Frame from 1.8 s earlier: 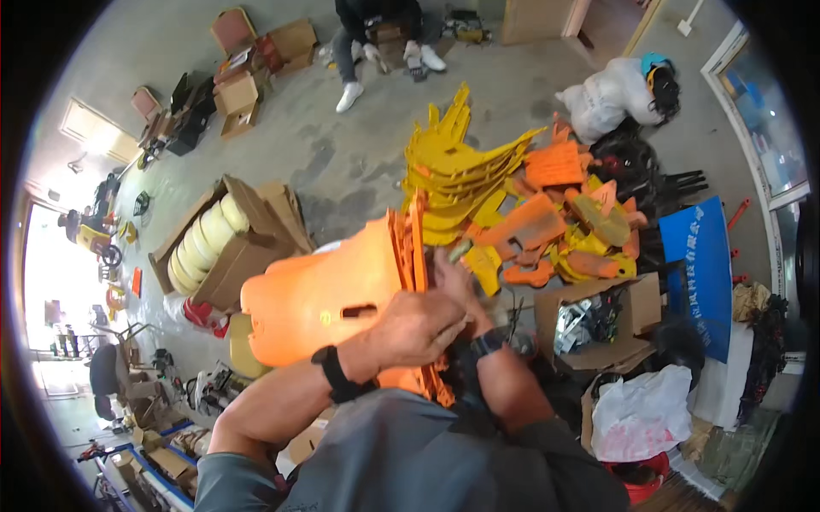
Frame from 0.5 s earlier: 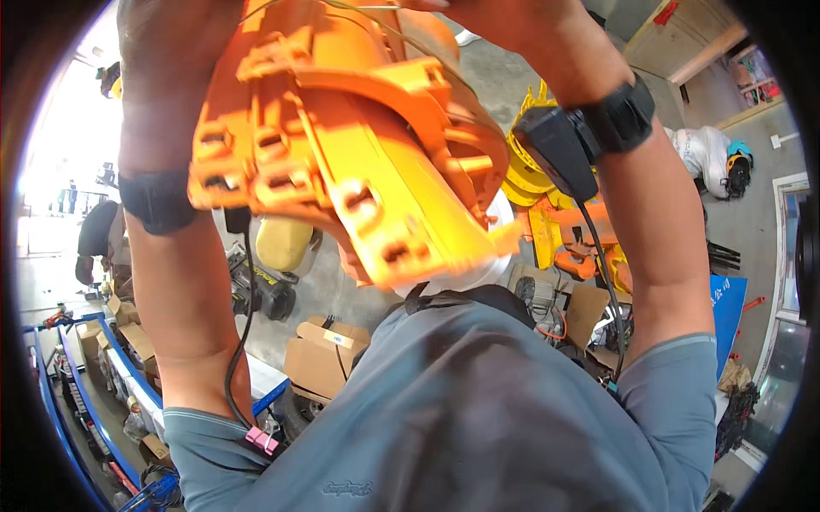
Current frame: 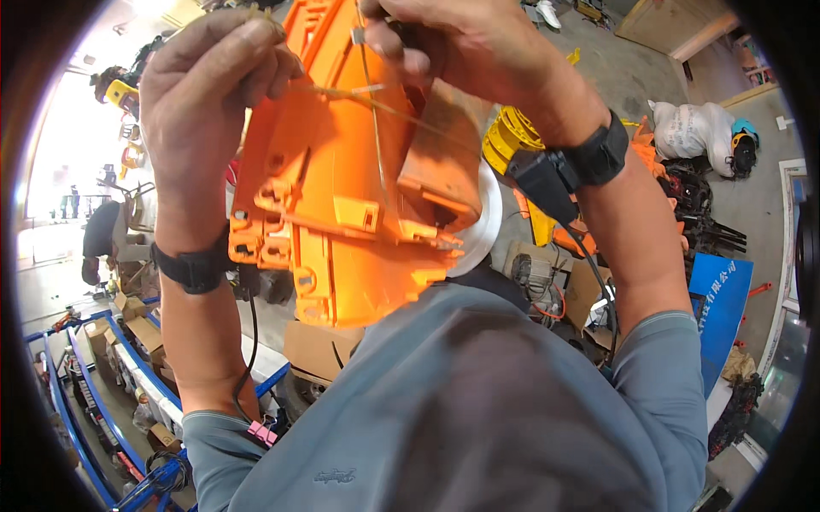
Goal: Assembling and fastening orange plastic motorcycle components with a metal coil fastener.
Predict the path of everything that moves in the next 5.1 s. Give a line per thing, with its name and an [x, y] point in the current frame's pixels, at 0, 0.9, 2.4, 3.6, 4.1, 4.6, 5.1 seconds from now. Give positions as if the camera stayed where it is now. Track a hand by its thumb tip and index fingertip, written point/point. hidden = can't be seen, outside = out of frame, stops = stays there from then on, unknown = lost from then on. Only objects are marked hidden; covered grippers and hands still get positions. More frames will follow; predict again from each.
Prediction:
stack of orange plastic panels: [352, 179] [366, 188] [376, 164] [438, 147] [445, 143] [439, 148] [427, 139]
beige coiled cord: [359, 92] [429, 57] [413, 48] [497, 28] [603, 2] [672, 65] [526, 143]
left hand: [240, 38]/[275, 31] [278, 92]/[298, 95] [374, 94]/[381, 67] [390, 154]/[393, 138] [399, 139]/[406, 119] [402, 135]/[414, 118] [476, 162]/[484, 143]
right hand: outside/[365, 17] [389, 108]/[366, 100] [387, 92]/[362, 81] [459, 50]/[440, 70] [611, 10]/[595, 27] [691, 18]/[674, 9] [599, 145]/[595, 74]

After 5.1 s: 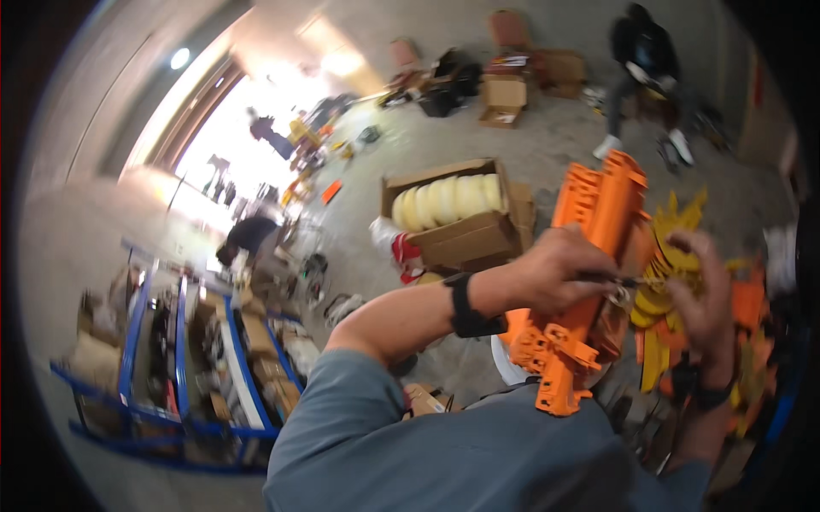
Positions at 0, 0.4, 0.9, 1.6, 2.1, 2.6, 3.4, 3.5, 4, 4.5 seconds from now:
stack of orange plastic panels: [583, 275] [582, 283] [596, 294] [603, 284] [608, 276] [611, 281] [613, 269] [613, 271] [600, 276] [613, 274]
beige coiled cord: [634, 284] [638, 276] [639, 280] [615, 310] [612, 301] [635, 218] [605, 214] [606, 211] [615, 208] [629, 212]
left hand: [606, 293]/[612, 282] [606, 284]/[609, 278] [609, 286]/[622, 280] [593, 269]/[597, 262] [600, 271]/[605, 265] [602, 278]/[607, 270] [597, 280]/[600, 275] [598, 280]/[600, 272] [602, 275]/[602, 269] [600, 274]/[601, 268]
right hand: [678, 286]/[679, 238] [621, 312]/[619, 286] [659, 258]/[658, 251] [655, 240]/[642, 204] [618, 341]/[615, 311] [665, 168]/[664, 156] [651, 218]/[652, 225] [658, 227]/[658, 231] [630, 219]/[635, 212] [667, 216]/[672, 209]

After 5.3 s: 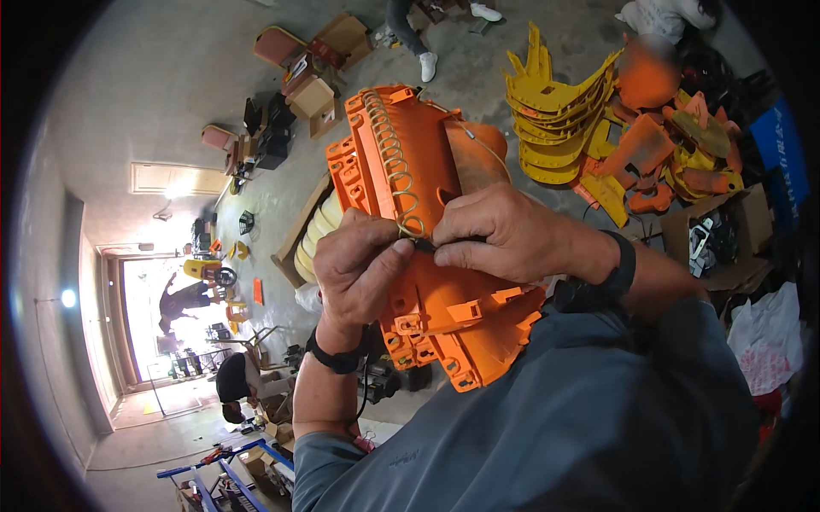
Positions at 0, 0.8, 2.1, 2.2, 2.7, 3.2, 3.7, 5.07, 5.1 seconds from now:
stack of orange plastic panels: [429, 237] [414, 250] [427, 219] [413, 226] [408, 244] [418, 222] [428, 224] [406, 239] [405, 239]
beige coiled cord: [393, 164] [387, 149] [382, 143] [377, 144] stops
left hand: [404, 248]/[402, 234] [419, 234]/[420, 221] [403, 237]/[399, 229] [408, 236]/[403, 228] [406, 230]/[402, 222] [394, 232]/[395, 225] [390, 231]/[394, 225] [388, 235]/[388, 235] [388, 235]/[388, 235]
right hand: [448, 261]/[448, 249] [436, 235]/[441, 218] [424, 231]/[424, 220] [437, 232]/[430, 222] [435, 217]/[431, 214] [430, 216]/[424, 206] [431, 235]/[422, 224] [430, 213]/[418, 219] [429, 212]/[417, 219]

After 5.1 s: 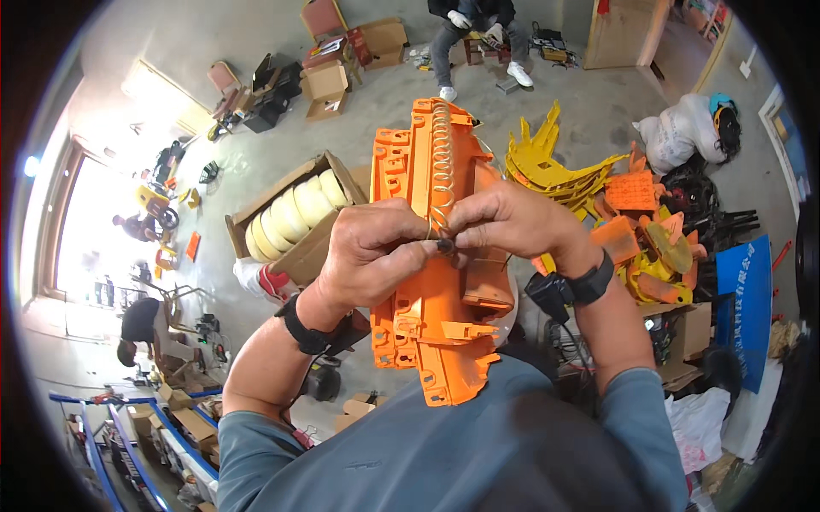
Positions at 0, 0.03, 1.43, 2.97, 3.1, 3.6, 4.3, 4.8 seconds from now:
beige coiled cord: [442, 164] [442, 163] [434, 163] [428, 138] [429, 135] [427, 159] [430, 153] [429, 141]
left hand: [424, 246]/[424, 246] [423, 247]/[423, 247] [415, 249]/[418, 242] [406, 236]/[404, 231] stops
right hand: [461, 241]/[445, 242] [461, 240]/[445, 241] [475, 227]/[488, 223] [459, 227]/[468, 214] [459, 225]/[468, 213] [467, 203]/[471, 191] [452, 225]/[441, 198] [426, 234]/[419, 225]

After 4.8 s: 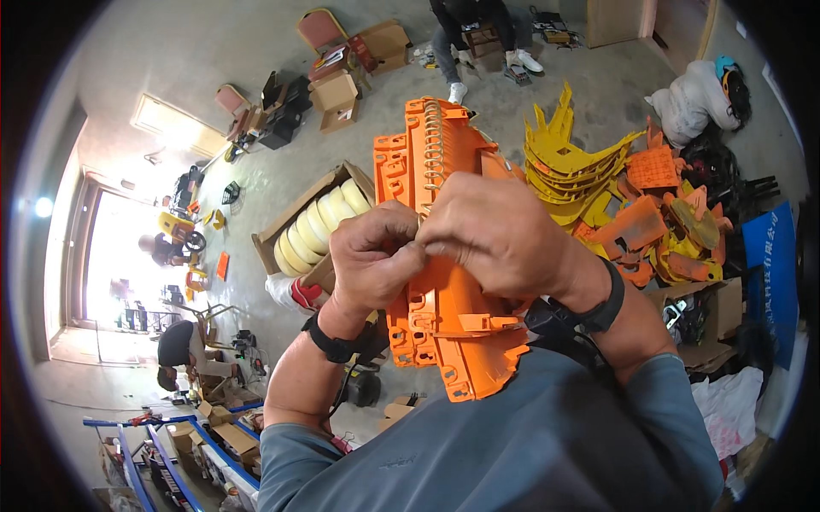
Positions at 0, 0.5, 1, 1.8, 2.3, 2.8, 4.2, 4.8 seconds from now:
stack of orange plastic panels: [448, 256] [446, 257] [444, 252] [445, 248] [443, 248] [445, 252] [431, 244] [429, 252]
beige coiled cord: [434, 147] [431, 120] [426, 132] [430, 149] [430, 153] [432, 148] [411, 146] [412, 146]
left hand: [424, 245]/[420, 239] [413, 241]/[412, 229] [410, 236]/[407, 231] [418, 236]/[413, 234] [416, 235]/[410, 234] [420, 237]/[412, 236] [399, 226]/[396, 211] [402, 224]/[397, 211]
right hand: [442, 242]/[433, 234] [409, 216]/[405, 205] [423, 204]/[416, 196] [441, 226]/[434, 188] [447, 231]/[460, 213] [444, 242]/[446, 239] [456, 201]/[444, 191] [455, 200]/[441, 190]

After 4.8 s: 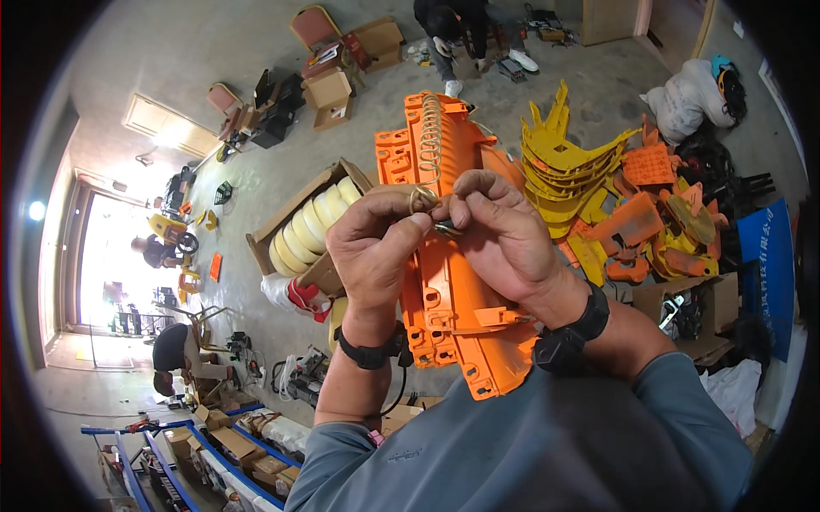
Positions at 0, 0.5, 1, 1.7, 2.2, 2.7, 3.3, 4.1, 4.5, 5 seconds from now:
stack of orange plastic panels: [448, 250] [452, 253] [460, 254] [478, 250] [478, 251] [488, 259] [494, 267] [506, 274] [510, 290] [442, 275]
beige coiled cord: [430, 138] [425, 145] [438, 154] [438, 178] [438, 155] [449, 150] [483, 150] [563, 146] [636, 212] [506, 187]
left hand: [419, 220]/[415, 206] [404, 224]/[384, 197] [396, 250]/[383, 224] [379, 283]/[356, 253] [369, 234]/[363, 219] [391, 213]/[382, 195] [456, 209]/[448, 185] [446, 285]/[444, 284] [477, 263]/[456, 277] [381, 295]/[370, 306]
right hand: [475, 195]/[462, 185] [481, 196]/[468, 186] [484, 202]/[473, 192] [499, 203]/[500, 197] [504, 176]/[480, 160] [517, 232]/[503, 206] [535, 229]/[515, 196] [577, 245]/[573, 231] [642, 249]/[629, 252] [611, 316]/[611, 323]

